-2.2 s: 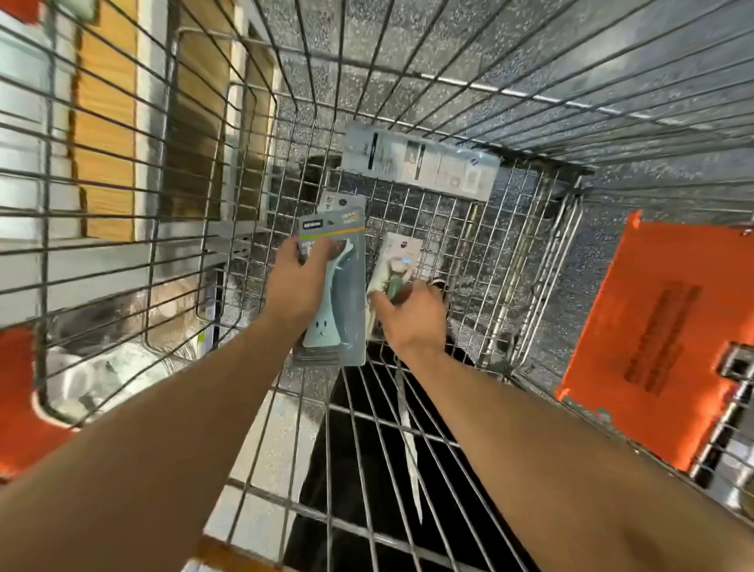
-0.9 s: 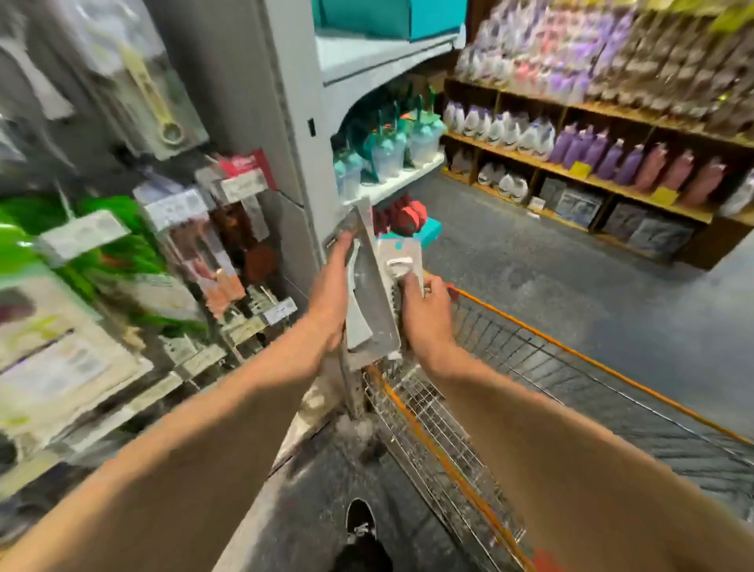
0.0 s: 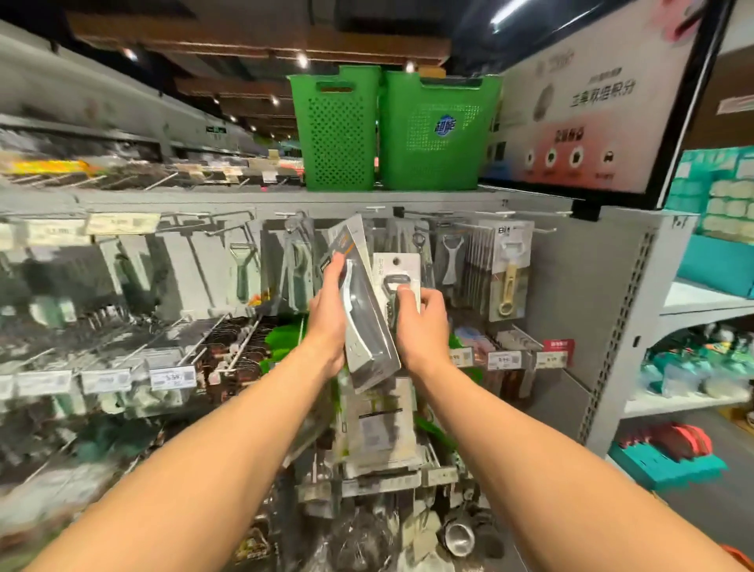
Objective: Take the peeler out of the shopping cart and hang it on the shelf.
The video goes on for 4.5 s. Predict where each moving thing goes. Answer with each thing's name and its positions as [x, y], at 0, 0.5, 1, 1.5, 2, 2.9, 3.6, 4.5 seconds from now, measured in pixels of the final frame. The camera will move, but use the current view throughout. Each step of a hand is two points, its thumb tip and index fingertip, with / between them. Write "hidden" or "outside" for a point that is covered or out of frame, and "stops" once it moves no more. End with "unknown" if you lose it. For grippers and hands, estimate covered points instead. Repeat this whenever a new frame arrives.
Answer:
light blue peeler on gray card: [363, 309] [346, 291] [351, 282] [351, 276] [347, 266] [337, 291] [243, 309] [268, 302]
green bottle opener on small white card: [397, 297] [367, 264] [378, 254] [371, 245] [362, 237] [291, 235] stops
green straight peeler on long white card: hidden hidden hidden hidden hidden [342, 242] [266, 285] [295, 277]
left hand: [352, 255]/[375, 279] [331, 240]/[358, 265] [336, 235]/[353, 257] [330, 233]/[340, 251] [332, 227]/[338, 245] [311, 252]/[318, 263] [203, 267]/[232, 280] [239, 256]/[264, 267]
right hand: [405, 284]/[409, 292] [382, 257]/[389, 264] [384, 248]/[390, 254] [377, 244]/[385, 247] [368, 247]/[367, 244] [355, 252]/[349, 258] [279, 268]/[273, 273] [310, 264]/[305, 267]

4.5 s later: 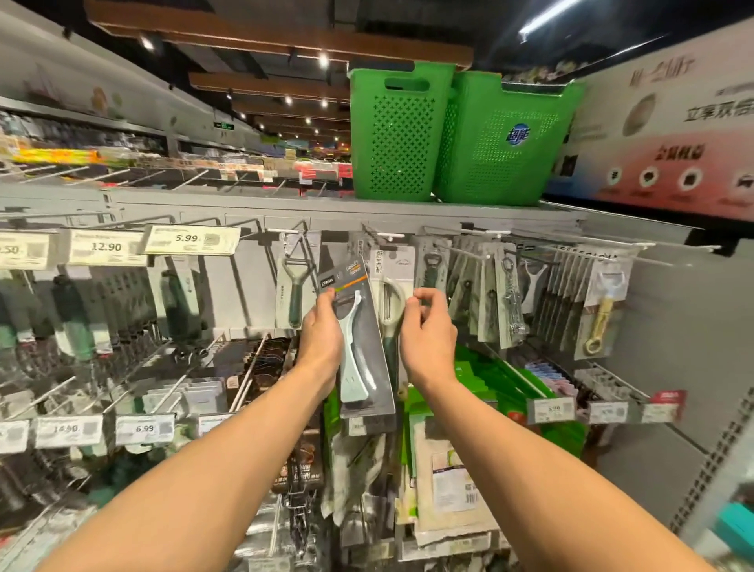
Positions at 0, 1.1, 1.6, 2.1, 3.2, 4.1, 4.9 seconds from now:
light blue peeler on gray card: [359, 342] [354, 306] [384, 341] [525, 337] [603, 304] [544, 284] [535, 283]
green straight peeler on long white card: [392, 313] [376, 282] [364, 291] [364, 291] [364, 291] [364, 291] hidden
left hand: [331, 286]/[349, 296] [326, 263]/[327, 267] [365, 289]/[372, 307] [512, 311]/[517, 317] [612, 295]/[617, 290] [565, 261]/[560, 269] [618, 319]/[614, 324]
right hand: [416, 298]/[410, 301] [376, 277]/[379, 268] [398, 296]/[398, 317] [573, 301]/[572, 306] [632, 298]/[650, 276] [556, 280]/[565, 268] [643, 331]/[633, 329]

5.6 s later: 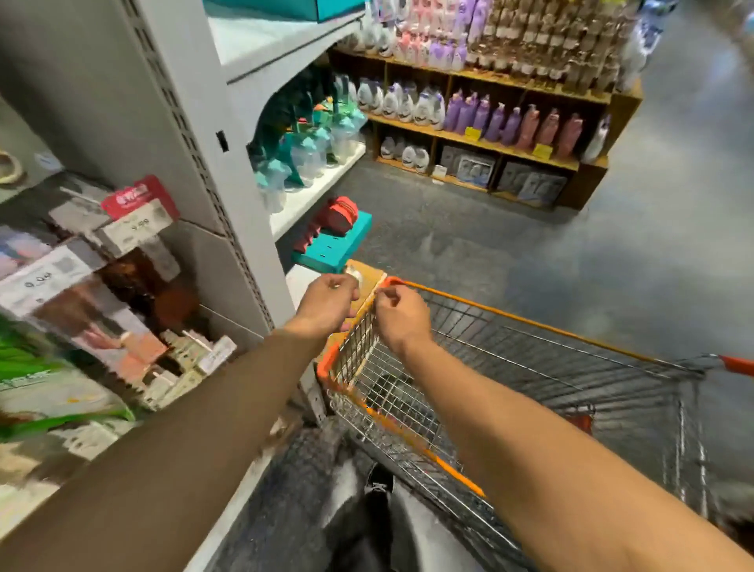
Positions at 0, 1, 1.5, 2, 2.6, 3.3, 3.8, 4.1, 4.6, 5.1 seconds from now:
green straight peeler on long white card: hidden [448, 363] [430, 371] [428, 348] [336, 304] hidden hidden hidden hidden hidden
left hand: [352, 280]/[357, 283] [424, 360]/[418, 363] [421, 361]/[421, 366] [416, 335]/[415, 330] [306, 281]/[301, 278] unknown
right hand: [378, 294]/[373, 300] [440, 372]/[446, 370] [446, 392]/[440, 377] [435, 323]/[431, 325] [335, 259]/[329, 265] unknown

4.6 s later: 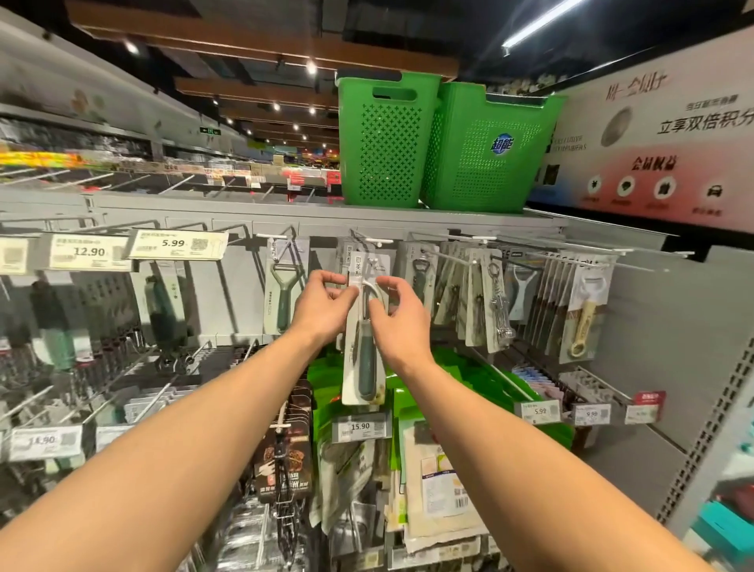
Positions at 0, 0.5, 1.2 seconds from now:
green straight peeler on long white card: [365, 329] [360, 309] [357, 303]
left hand: [355, 284]/[344, 279] [342, 280]/[352, 271] [343, 273]/[341, 267]
right hand: [374, 299]/[378, 275] [373, 290]/[377, 266] [387, 289]/[389, 275]

